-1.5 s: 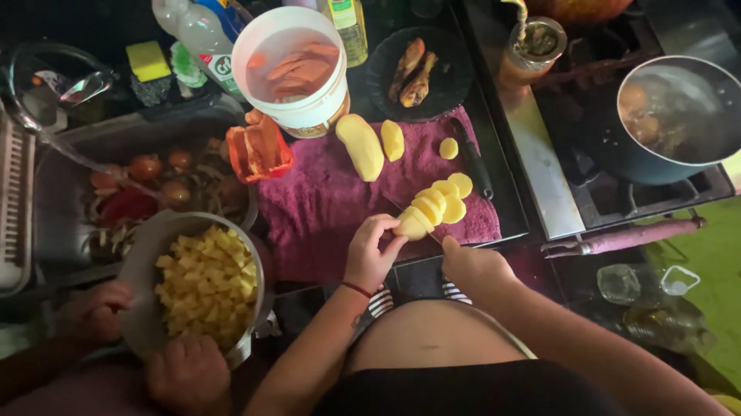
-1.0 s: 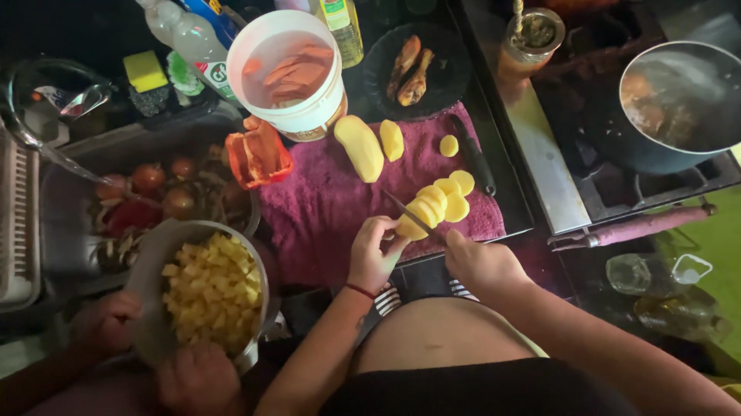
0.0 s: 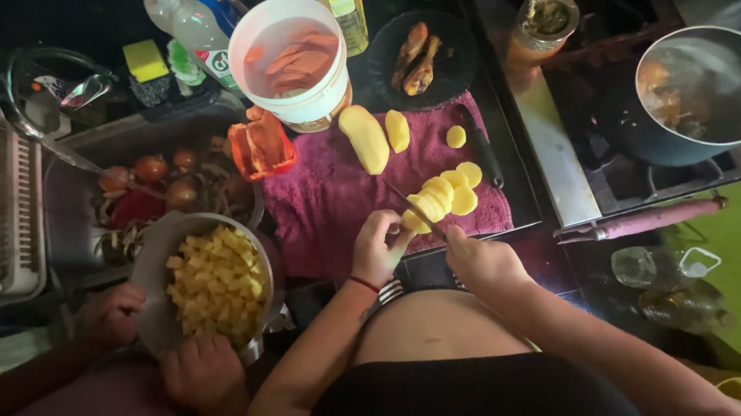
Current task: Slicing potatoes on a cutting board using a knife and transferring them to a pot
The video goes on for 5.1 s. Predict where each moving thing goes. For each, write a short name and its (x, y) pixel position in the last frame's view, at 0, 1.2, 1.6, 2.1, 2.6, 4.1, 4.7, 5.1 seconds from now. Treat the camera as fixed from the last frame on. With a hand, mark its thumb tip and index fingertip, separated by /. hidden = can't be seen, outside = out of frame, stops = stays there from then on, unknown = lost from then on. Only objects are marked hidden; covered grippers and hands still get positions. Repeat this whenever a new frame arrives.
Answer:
kitchen knife: (427, 221) (427, 233) (429, 234) (435, 227) (500, 229) (432, 238) (431, 236) (459, 244)
left hand: (413, 229)/(402, 222) (416, 227)/(409, 217) (417, 227)/(418, 211) (423, 228)/(418, 215) (439, 223)/(421, 195) (400, 243)/(398, 223) (404, 240)/(403, 217) (409, 243)/(402, 215)
right hand: (464, 253)/(456, 255) (459, 260)/(450, 261) (465, 261)/(458, 262) (468, 258)/(466, 256) (531, 266)/(544, 269) (473, 238)/(464, 242) (471, 245)/(458, 246) (525, 256)/(505, 253)

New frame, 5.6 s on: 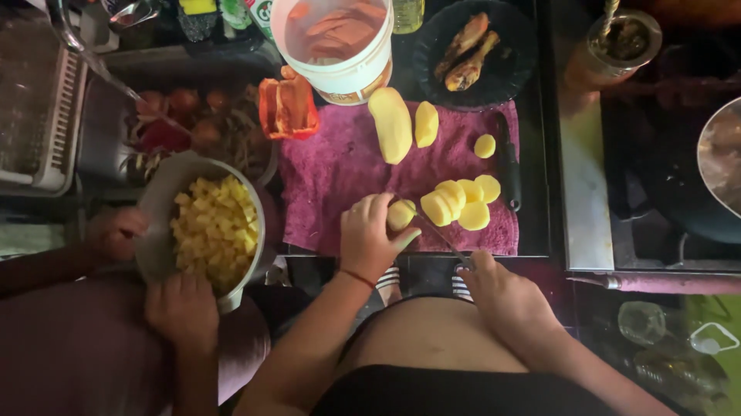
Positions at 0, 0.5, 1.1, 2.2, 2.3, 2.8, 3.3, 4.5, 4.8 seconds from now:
kitchen knife: (447, 242) (431, 230) (422, 226) (417, 228) (418, 227) (477, 211) (490, 209) (508, 216) (516, 209)
left hand: (417, 231)/(393, 201) (401, 227)/(400, 226) (401, 227)/(395, 223) (403, 228)/(397, 228) (403, 228)/(396, 223) (412, 211)/(404, 208) (404, 211)/(394, 203) (335, 206)/(341, 194) (396, 229)/(399, 229)
right hand: (473, 282)/(470, 267) (470, 263)/(463, 268) (462, 266)/(453, 268) (448, 256)/(449, 257) (450, 259)/(448, 261) (500, 255)/(511, 268) (514, 257)/(523, 264) (532, 262)/(540, 267) (535, 269)/(546, 260)

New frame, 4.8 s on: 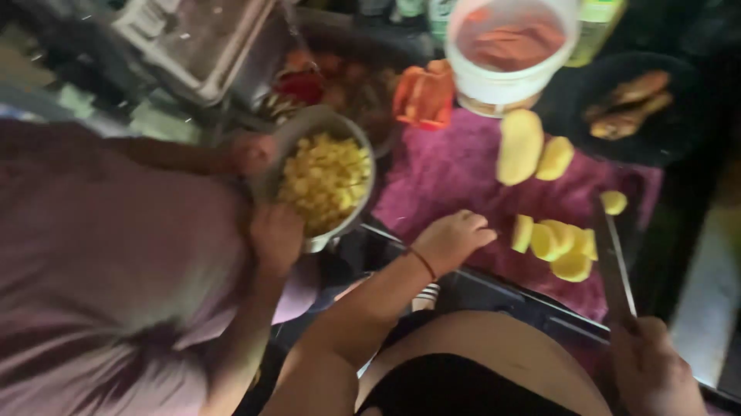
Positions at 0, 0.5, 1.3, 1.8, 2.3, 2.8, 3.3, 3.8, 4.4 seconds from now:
kitchen knife: (615, 272) (619, 285) (629, 320) (606, 307) (598, 302) (589, 302) (546, 287) (526, 262) (523, 264)
stack of round potato slices: hidden hidden (542, 245) (508, 232) (500, 232) (503, 242) stops
left hand: (480, 240)/(482, 242) (378, 174)/(381, 156) (524, 240)/(560, 233) (508, 247)/(521, 216) (494, 250)/(492, 225) (488, 234)/(512, 238) (486, 246)/(505, 233) (487, 248)/(502, 231) (486, 251)/(512, 232)
right hand: (613, 337)/(627, 335) (621, 338)/(625, 348) (622, 378)/(633, 387) (607, 367)/(617, 367) (601, 363)/(610, 363) (598, 370)/(613, 376) (586, 341)/(584, 349) (558, 301)/(548, 301) (551, 309)/(540, 295)

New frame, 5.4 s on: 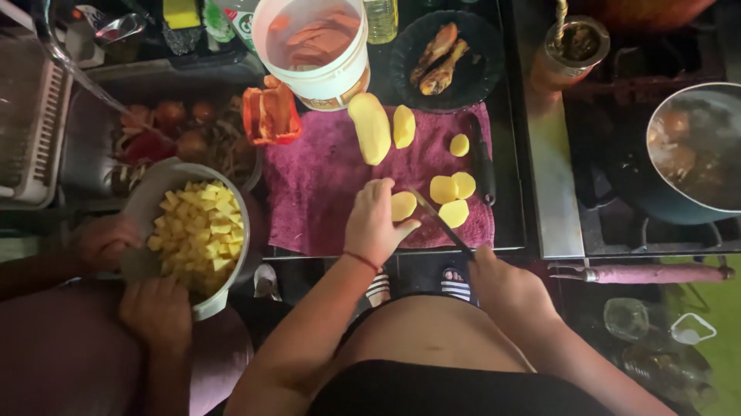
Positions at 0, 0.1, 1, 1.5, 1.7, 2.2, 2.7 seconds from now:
kitchen knife: (446, 226) (440, 224) (422, 210) (414, 214) (422, 219) (336, 213) (266, 220)
left hand: (415, 224)/(393, 186) (406, 224)/(394, 198) (399, 217)/(399, 217) (399, 217)/(395, 216) (391, 214)/(418, 182) (309, 201)/(311, 205) (182, 239)/(187, 224)
right hand: (496, 274)/(485, 274) (487, 268)/(478, 272) (457, 251)/(453, 247) (455, 256)/(446, 249) (458, 255)/(448, 250) (384, 228)/(376, 230) (325, 222)/(321, 223)

